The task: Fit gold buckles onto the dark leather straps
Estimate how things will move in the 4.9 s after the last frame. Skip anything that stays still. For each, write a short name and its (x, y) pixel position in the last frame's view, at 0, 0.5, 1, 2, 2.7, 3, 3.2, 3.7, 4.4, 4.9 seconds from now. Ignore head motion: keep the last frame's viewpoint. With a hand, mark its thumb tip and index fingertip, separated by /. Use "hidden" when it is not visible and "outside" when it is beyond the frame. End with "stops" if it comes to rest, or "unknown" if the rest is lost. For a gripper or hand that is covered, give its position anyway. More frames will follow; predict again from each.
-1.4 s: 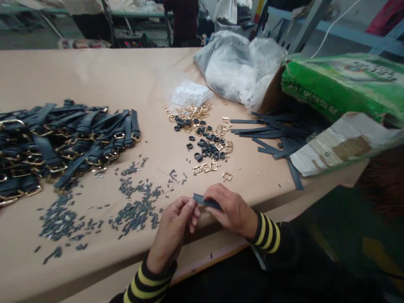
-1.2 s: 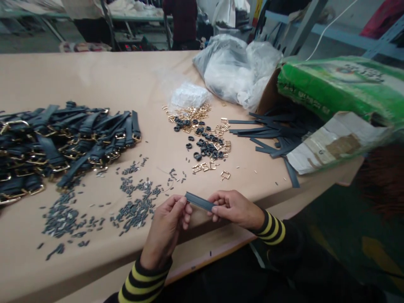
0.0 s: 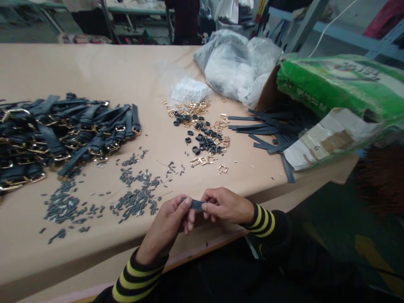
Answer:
dark leather strap: (201, 206) (203, 210) (211, 208) (217, 206) (225, 188) (227, 185) (223, 182) (218, 189) (209, 193) (204, 191)
small dark keeper loop: (187, 140) (187, 140) (187, 140) (187, 140) (187, 138) (187, 140) (182, 157) (186, 178) (199, 190) (197, 189)
left hand: (196, 199)/(194, 213) (195, 191)/(195, 203) (198, 199)/(201, 203) (193, 185)/(189, 182) (191, 141)/(192, 143) (191, 140)/(188, 143) (186, 154)/(184, 157) (188, 180)/(185, 185) (199, 189)/(196, 183) (195, 184)/(195, 198)
right hand: (202, 208)/(202, 209) (196, 208)/(198, 207) (196, 200)/(198, 200) (198, 188)/(196, 196) (210, 169)/(211, 174) (211, 168)/(211, 173) (208, 171)/(208, 180) (205, 183)/(206, 194) (205, 189)/(208, 199) (203, 192)/(205, 196)

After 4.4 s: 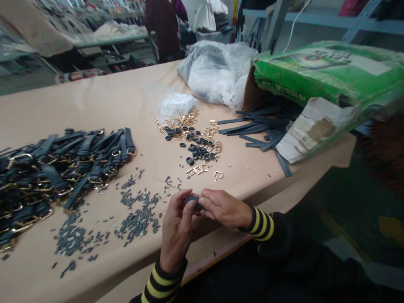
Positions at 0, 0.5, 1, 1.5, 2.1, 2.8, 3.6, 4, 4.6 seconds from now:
dark leather strap: (205, 205) (201, 202) (213, 184) (214, 182) (213, 203) (207, 202) (207, 202) (209, 200) (208, 217)
gold buckle: (191, 173) (191, 173) (188, 172) (192, 180) (190, 192) (206, 203) (209, 203) (213, 196) (208, 211)
left hand: (194, 202)/(191, 196) (190, 197)/(193, 210) (191, 171)/(191, 173) (196, 179)/(194, 185) (192, 191)/(190, 202) (211, 202)/(208, 213) (207, 203)/(204, 205) (206, 207)/(207, 200) (209, 213)/(208, 220)
right hand: (200, 201)/(204, 210) (200, 204)/(203, 207) (207, 182)/(209, 186) (210, 180)/(207, 185) (212, 203)/(204, 204) (210, 208)/(207, 206) (211, 205)/(211, 206) (210, 201)/(215, 192) (204, 224)/(211, 206)

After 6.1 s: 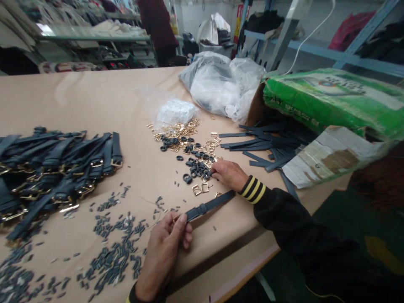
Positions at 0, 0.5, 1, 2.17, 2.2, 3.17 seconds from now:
dark leather strap: (210, 205) (208, 211) (209, 223) (215, 221) (216, 222) (220, 253)
gold buckle: (179, 226) (182, 232) (184, 242) (193, 245) (193, 245) (192, 259)
small dark keeper loop: (203, 209) (205, 214) (206, 227) hidden hidden (216, 253)
small dark keeper loop: (211, 172) (209, 214) (211, 226) hidden hidden hidden
left hand: (189, 217)/(188, 228) (196, 229)/(194, 236) (197, 239)/(195, 248) (206, 245)/(204, 246) (206, 245)/(203, 246) (210, 252)/(201, 262)
right hand: (215, 174)/(213, 175) (207, 219)/(210, 221) (210, 233)/(213, 231) (204, 246)/(201, 245) (205, 245)/(200, 246) (224, 260)/(237, 269)

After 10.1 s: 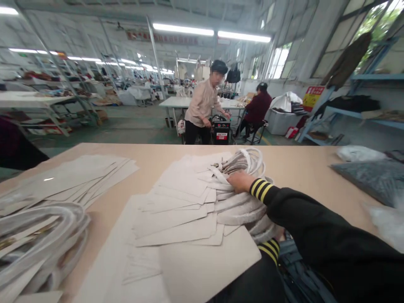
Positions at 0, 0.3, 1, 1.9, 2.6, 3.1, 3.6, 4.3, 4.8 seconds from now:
stack of beige bag panels with handles: (205, 206) (206, 199) (219, 197) (218, 209) (215, 213) stops
right hand: (234, 191)/(231, 187) (242, 194)/(237, 186) (242, 194)/(237, 188) (261, 215)/(257, 208) (253, 230)/(254, 237) stops

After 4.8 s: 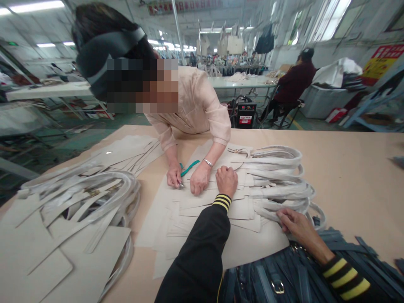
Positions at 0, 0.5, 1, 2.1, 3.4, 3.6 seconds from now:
stack of beige bag panels with handles: (241, 191) (241, 191) (241, 191) (241, 191) (243, 182) (243, 180)
left hand: (233, 172)/(233, 172) (233, 172)/(233, 172) (234, 172)/(232, 172) (234, 172)/(233, 171) (227, 159)/(226, 159) (226, 157)/(222, 158)
right hand: (279, 213)/(278, 220) (278, 213)/(278, 219) (278, 213)/(278, 219) (278, 212)/(278, 219) (286, 202)/(277, 205) (275, 185)/(268, 185)

